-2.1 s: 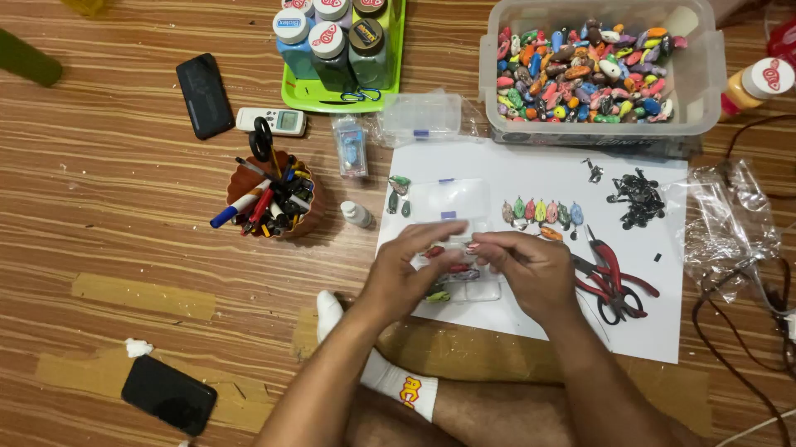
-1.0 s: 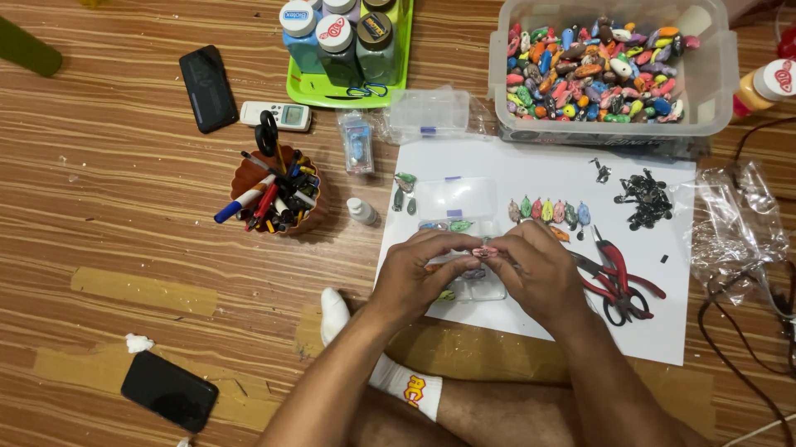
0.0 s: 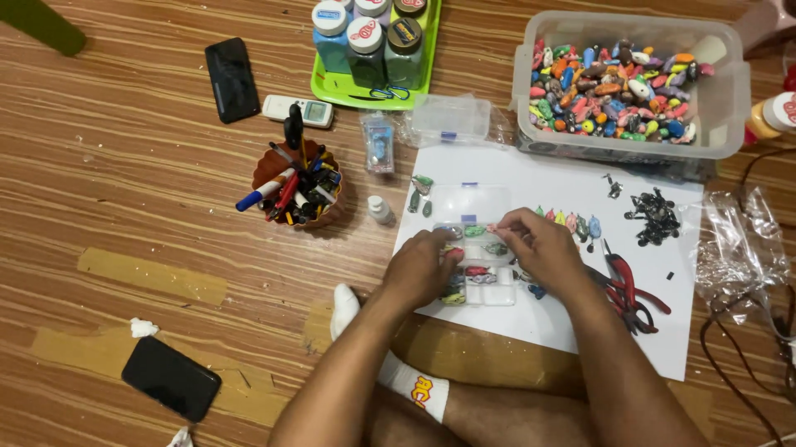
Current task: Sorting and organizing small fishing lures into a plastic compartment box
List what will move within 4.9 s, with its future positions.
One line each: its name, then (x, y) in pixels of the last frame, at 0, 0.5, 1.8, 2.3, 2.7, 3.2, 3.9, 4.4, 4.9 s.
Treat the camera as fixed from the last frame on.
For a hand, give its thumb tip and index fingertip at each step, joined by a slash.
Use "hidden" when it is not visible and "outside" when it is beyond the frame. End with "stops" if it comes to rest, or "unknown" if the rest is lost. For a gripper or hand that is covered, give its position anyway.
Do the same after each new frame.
clear compartment box with blue latch: (450, 119) (450, 119) (450, 119) (450, 119) (450, 119) (450, 119) (450, 119) (504, 173) (514, 268)
clear plastic wrapper: (461, 122) (461, 122) (461, 122) (461, 122) (461, 122) (461, 122) (465, 119) (511, 168) (527, 274)
pale pink fishing lure: (494, 228) (488, 231) (476, 232) (484, 247) stops
left hand: (454, 258)/(453, 239) (474, 245)/(481, 226) (446, 246)/(447, 226) (448, 266)/(441, 245) (450, 265)/(438, 253) (461, 239)/(451, 211) (454, 232)/(445, 205) (480, 247)/(459, 194) (502, 298)/(507, 231)
right hand: (502, 237)/(501, 230) (496, 238)/(494, 224) (481, 236)/(477, 226) (505, 236)/(508, 222) (518, 243)/(517, 228) (561, 177)/(582, 136) (505, 137)/(507, 137) (556, 151)/(561, 147) (578, 283)/(554, 271)

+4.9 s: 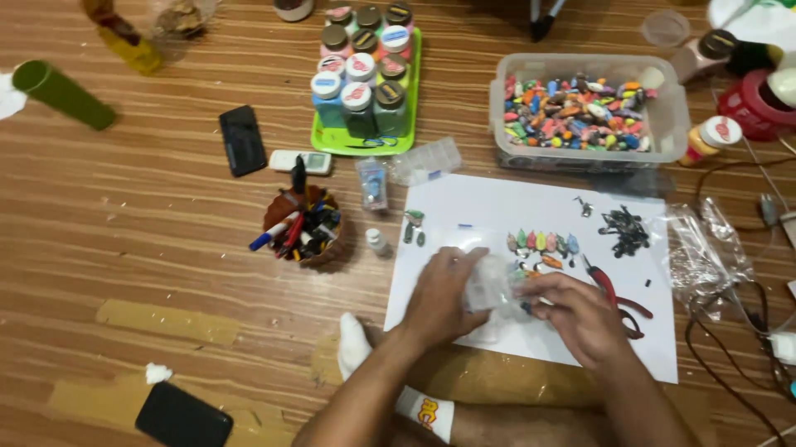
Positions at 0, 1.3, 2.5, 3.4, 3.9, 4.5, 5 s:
clear compartment box with blue latch: (493, 283) (495, 286) (518, 300) (469, 228) (605, 247) (659, 239) (490, 241)
clear plastic wrapper: (502, 283) (513, 285) (527, 295) (523, 247) (684, 237) (760, 228) hidden
left hand: (485, 311)/(483, 250) (480, 317)/(499, 258) (465, 315)/(447, 234) (448, 240)/(452, 235) (603, 284)/(586, 245) (643, 264)/(622, 231) (499, 291)/(470, 232)
right hand: (551, 296)/(530, 286) (518, 295)/(517, 287) (568, 269)/(557, 270) (557, 247)/(568, 223) (712, 260)/(720, 264) (738, 251)/(735, 243) (502, 258)/(501, 255)

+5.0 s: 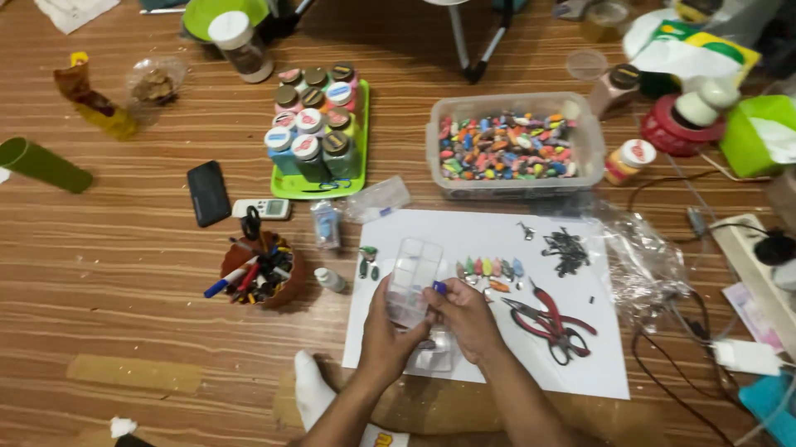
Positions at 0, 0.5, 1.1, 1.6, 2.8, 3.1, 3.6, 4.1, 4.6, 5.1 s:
clear compartment box with blue latch: (414, 282) (391, 263) (389, 276) (393, 278) (400, 293) (394, 286) (388, 282) (395, 277) (390, 269) (390, 269)
left hand: (425, 329)/(393, 276) (382, 287)/(380, 276) (349, 274)/(387, 289) (374, 281)/(396, 273) (382, 277)/(419, 282) (366, 270)/(403, 277) (357, 268)/(384, 281) (369, 271)/(370, 284) (333, 330)/(310, 329) (349, 300)/(334, 291)
right hand: (428, 296)/(429, 293) (421, 296)/(441, 266) (411, 317)/(410, 304) (416, 315)/(413, 303) (447, 288)/(434, 282) (447, 302)/(446, 284) (437, 297)/(444, 270) (443, 291)/(449, 277) (438, 291)/(446, 277) (413, 304)/(410, 291)

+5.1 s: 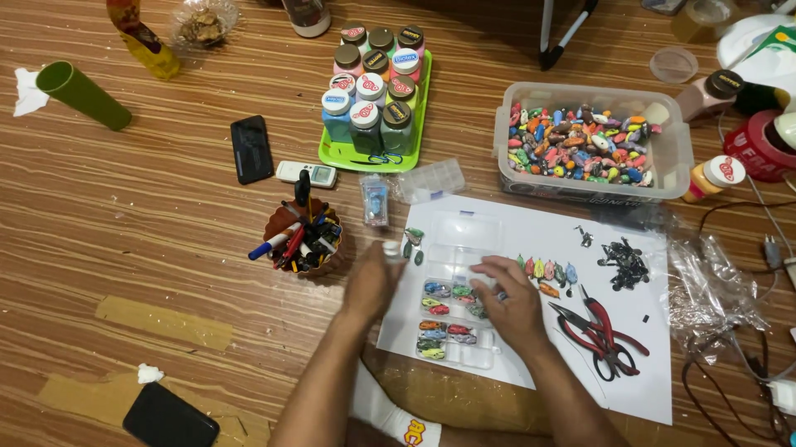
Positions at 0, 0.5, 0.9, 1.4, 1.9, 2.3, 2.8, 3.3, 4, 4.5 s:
small white bottle: (391, 253) (459, 274) (453, 266) (452, 267) (404, 265) (398, 267) (392, 265) stops
brownish fishing lure: hidden (512, 263) (512, 263) (512, 263) (512, 263) (512, 263) (508, 268) (528, 252) (479, 264) (465, 261)
left hand: (404, 267)/(387, 255) (462, 291)/(460, 251) (459, 280)/(447, 255) (456, 283)/(447, 257) (409, 279)/(404, 256) (404, 283)/(398, 260) (453, 309)/(454, 277) (456, 317)/(452, 282) (484, 277)/(483, 258) (460, 265)/(466, 260)
right hand: (474, 283)/(473, 270) (480, 279)/(482, 256) (478, 284)/(476, 260) (480, 282)/(477, 259) (504, 268)/(500, 260) (520, 267)/(527, 261) (501, 275)/(507, 264) (525, 259)/(528, 245) (491, 267)/(489, 261) (463, 290)/(466, 259)

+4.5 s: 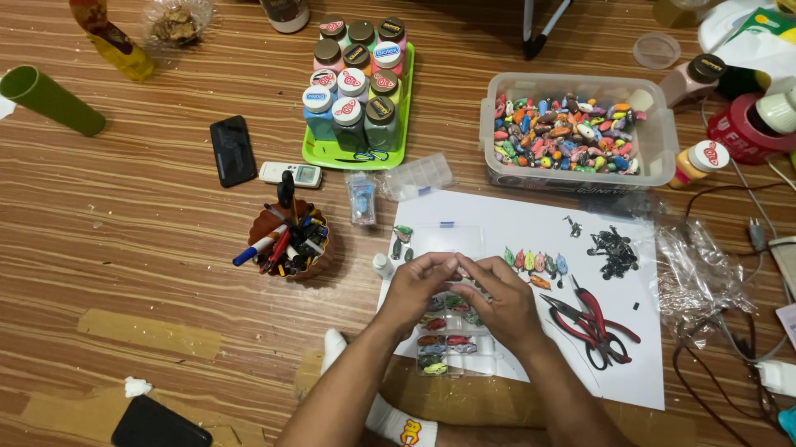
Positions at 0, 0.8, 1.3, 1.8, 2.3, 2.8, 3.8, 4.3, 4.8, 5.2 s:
brownish fishing lure: (456, 261) (460, 274) (455, 273) (459, 267) (427, 269) stops
green fishing lure: (509, 257) (509, 257) (509, 257) (509, 257) (509, 257) (515, 257) (468, 295) (467, 287) (461, 279) (449, 283)
left hand: (453, 265)/(458, 259) (452, 276)/(458, 276) (446, 278)/(452, 264) (442, 291)/(447, 273) (430, 337)/(425, 310) (430, 328)/(422, 299) (466, 291)/(475, 290) (458, 286)/(467, 290) (453, 281)/(460, 278) (448, 278)/(454, 285)
right hand: (456, 289)/(458, 258) (460, 282)/(466, 266) (463, 282)/(460, 273) (467, 278)/(469, 262) (435, 273)/(432, 266) (509, 264)/(516, 253) (480, 299)/(480, 285) (464, 296)/(459, 275) (463, 286)/(458, 270) (455, 291)/(447, 280)

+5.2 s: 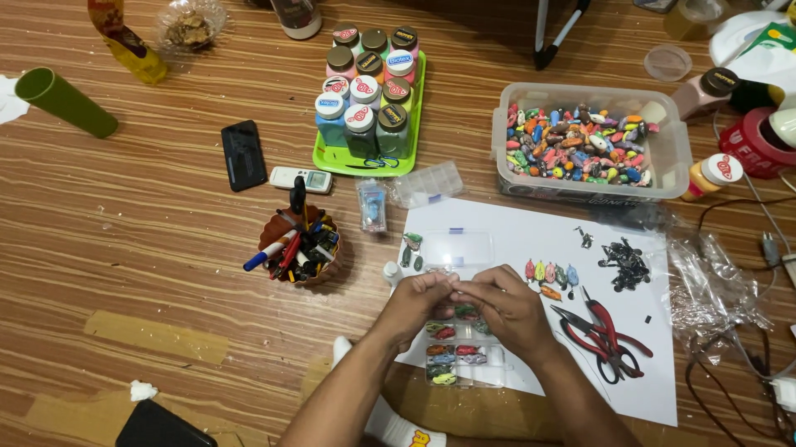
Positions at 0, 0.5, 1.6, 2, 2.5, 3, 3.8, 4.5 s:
green fishing lure: (458, 287) (476, 286) (434, 272) (439, 277) (439, 277) (439, 277) hidden hidden
coral red fishing lure: (530, 269) (530, 269) (530, 269) (527, 268) (523, 266) (498, 294) (483, 284) (482, 284)
left hand: (453, 281)/(459, 289) (465, 294)/(471, 279) (433, 326)/(429, 307) (431, 326)/(427, 306) (442, 323)/(439, 304) (490, 298)/(498, 291) (474, 287)/(476, 275) (464, 286)/(471, 283)
right hand: (461, 295)/(453, 284) (487, 277)/(489, 282) (446, 277)/(441, 274) (523, 272)/(528, 259) (525, 275)/(521, 262) (504, 298)/(498, 279) (472, 294)/(471, 276) (474, 288)/(472, 274)

